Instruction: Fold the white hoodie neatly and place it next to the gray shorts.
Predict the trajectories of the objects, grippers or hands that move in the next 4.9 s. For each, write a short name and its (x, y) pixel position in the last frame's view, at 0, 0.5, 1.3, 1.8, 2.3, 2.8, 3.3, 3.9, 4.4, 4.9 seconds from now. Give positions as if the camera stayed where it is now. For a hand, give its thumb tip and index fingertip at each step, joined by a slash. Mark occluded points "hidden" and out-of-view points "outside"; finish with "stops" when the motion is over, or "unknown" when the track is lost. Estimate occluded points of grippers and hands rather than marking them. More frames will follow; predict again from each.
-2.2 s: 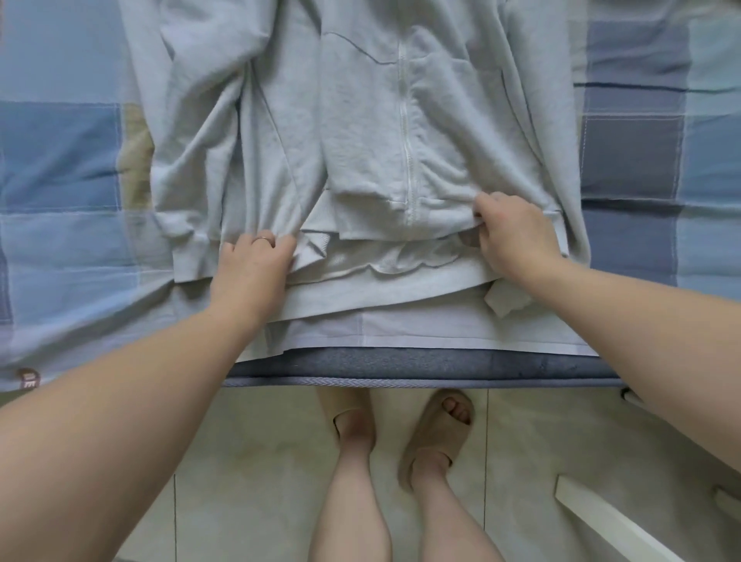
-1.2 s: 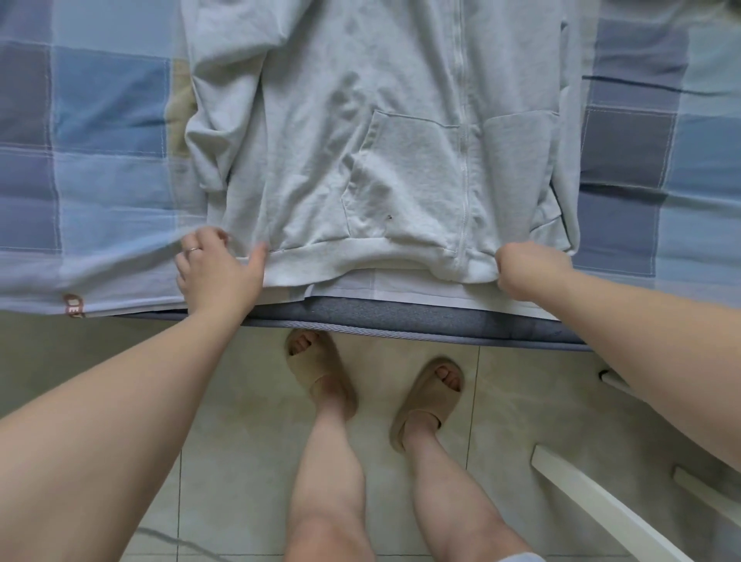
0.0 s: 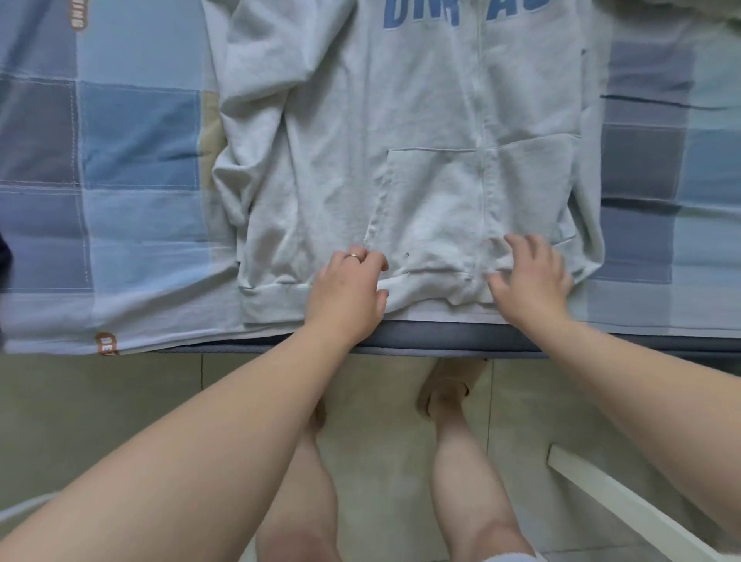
white zip hoodie with blue lettering: (446, 87) (469, 89) (492, 74) (499, 83) (490, 85) (516, 90) (515, 94) (516, 100) (522, 94) (526, 92)
left hand: (381, 286)/(380, 263) (488, 280)/(496, 253) (556, 253)/(555, 210) (551, 256)/(544, 233) (511, 280)/(507, 250) (540, 276)/(551, 251) (519, 270)/(520, 271) (508, 286)/(510, 280) (508, 283)/(509, 279) (500, 284)/(506, 267)
right hand: (493, 272)/(508, 239) (561, 235)/(572, 224) outside (628, 231)/(620, 222) (559, 240)/(554, 249) (624, 248)/(621, 257) (629, 246)/(634, 258) (590, 266)/(579, 277) (638, 261)/(648, 260) (624, 269)/(626, 262)

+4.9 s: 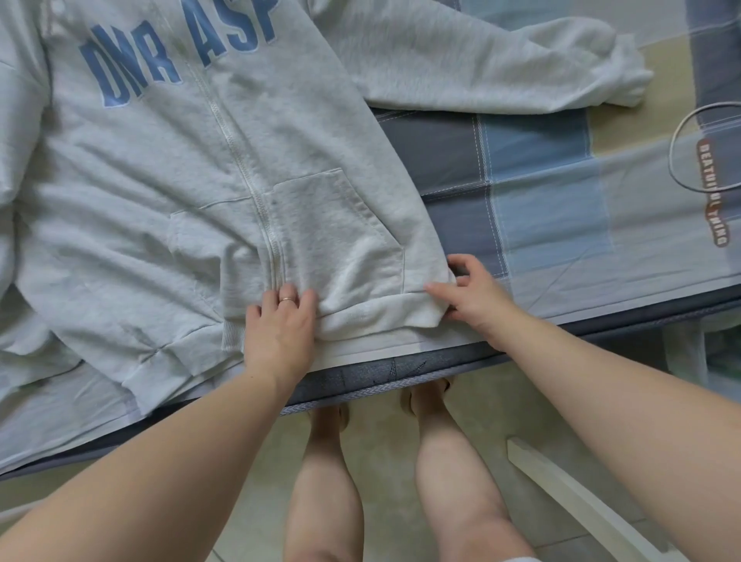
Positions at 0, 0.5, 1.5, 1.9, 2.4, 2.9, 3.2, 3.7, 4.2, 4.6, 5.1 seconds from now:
white zip hoodie with blue lettering: (220, 133) (219, 139) (156, 209) (147, 216) (85, 205) (100, 173) (63, 166) outside outside outside outside
left hand: (299, 331)/(303, 310) (299, 351)/(293, 316) (91, 400)/(64, 388) (89, 386)/(102, 406) outside outside outside outside outside outside outside
right hand: (425, 281)/(437, 267) (434, 274)/(449, 277) (281, 358)/(291, 354) (261, 377)/(262, 382) (156, 396)/(173, 409) outside outside outside outside outside outside

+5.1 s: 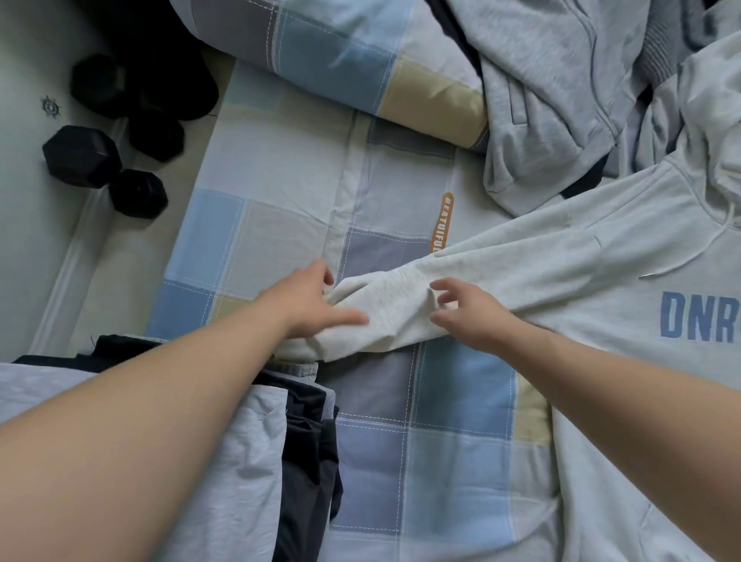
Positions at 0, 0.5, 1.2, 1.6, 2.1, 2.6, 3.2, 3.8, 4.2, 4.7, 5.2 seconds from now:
white zip hoodie with blue lettering: (683, 353) (669, 338) (709, 343) (726, 349) (718, 336) outside (663, 390) (631, 296) (555, 223) (508, 224) (685, 330)
left hand: (367, 315)/(331, 290) (324, 272)/(323, 294) (425, 317)/(411, 292) (417, 284)/(405, 287) (447, 323)/(433, 304) (446, 299)/(436, 301) (394, 241)/(377, 230) (358, 260)/(314, 239) (292, 242)/(289, 247) (247, 252)/(236, 255) (424, 275)/(421, 252)
right hand: (437, 313)/(429, 285) (428, 272)/(424, 276) (485, 297)/(475, 279) (490, 281)/(480, 256) (500, 308)/(490, 291) (500, 304)/(491, 274) (498, 181)/(484, 186) (396, 270)/(399, 225) (366, 227)/(363, 228) (360, 206)/(352, 208) (498, 284)/(498, 251)

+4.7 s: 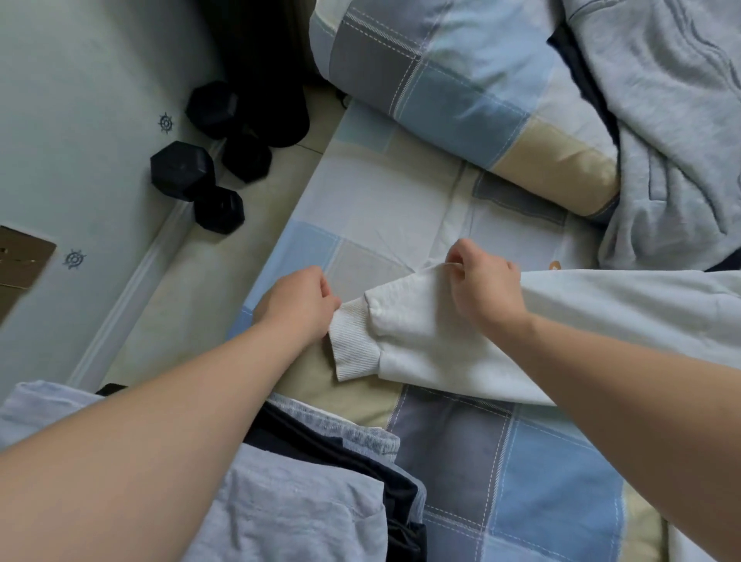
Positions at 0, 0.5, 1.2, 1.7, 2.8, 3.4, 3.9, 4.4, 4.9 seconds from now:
white zip hoodie with blue lettering: (660, 319) outside outside outside outside outside outside outside outside
left hand: (333, 294)/(324, 297) (533, 356)/(528, 327) outside outside outside outside outside outside outside
right hand: (460, 264)/(451, 264) (611, 377)/(613, 338) outside outside outside outside outside outside outside

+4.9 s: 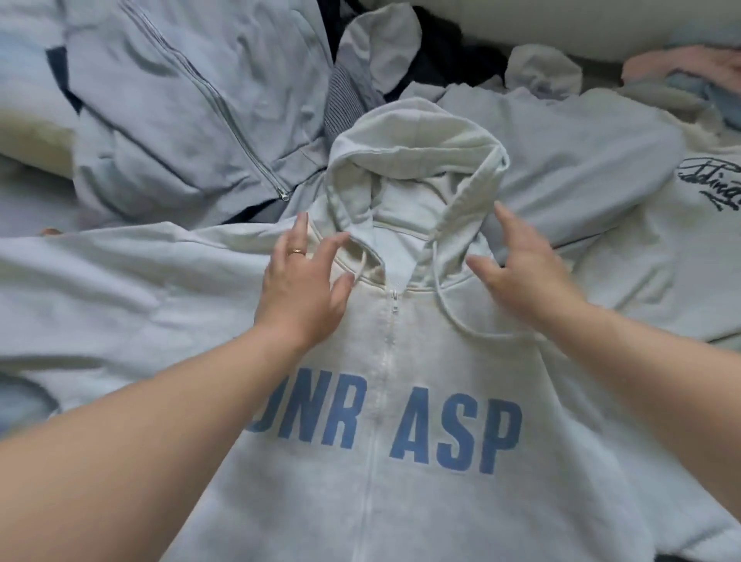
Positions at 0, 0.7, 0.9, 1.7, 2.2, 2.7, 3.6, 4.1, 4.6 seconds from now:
white zip hoodie with blue lettering: (376, 487) (405, 364) (402, 374) (396, 391) (387, 448) (386, 483) (346, 425) (346, 425) (542, 519)
left hand: (349, 274)/(346, 236) (363, 209)/(330, 144) (345, 182)/(346, 170) (371, 199)/(336, 173) (323, 216)/(326, 201) (354, 317)/(349, 276) outside/(567, 530) outside outside
right hand: (469, 254)/(496, 202) (450, 179)/(465, 162) (476, 176)/(471, 165) (459, 200)/(465, 196) (500, 203)/(494, 197) (398, 323)/(408, 271) outside outside outside

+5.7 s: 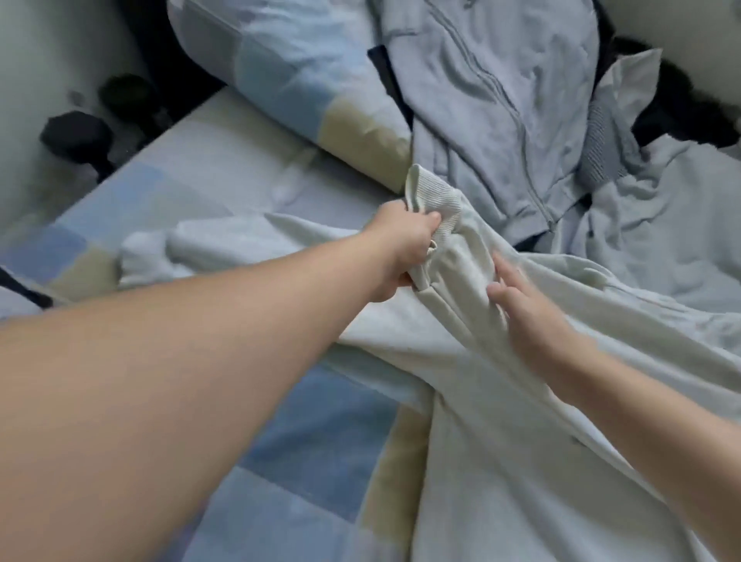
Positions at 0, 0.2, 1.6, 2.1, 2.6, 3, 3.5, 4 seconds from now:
white zip hoodie with blue lettering: (544, 429) (464, 337) (584, 516) (590, 537) outside outside outside outside
left hand: (433, 218)/(442, 222) (299, 188)/(316, 189) (494, 554)/(470, 491) outside outside outside outside outside
right hand: (483, 284)/(483, 240) (331, 223)/(352, 202) outside/(615, 533) outside outside outside outside outside

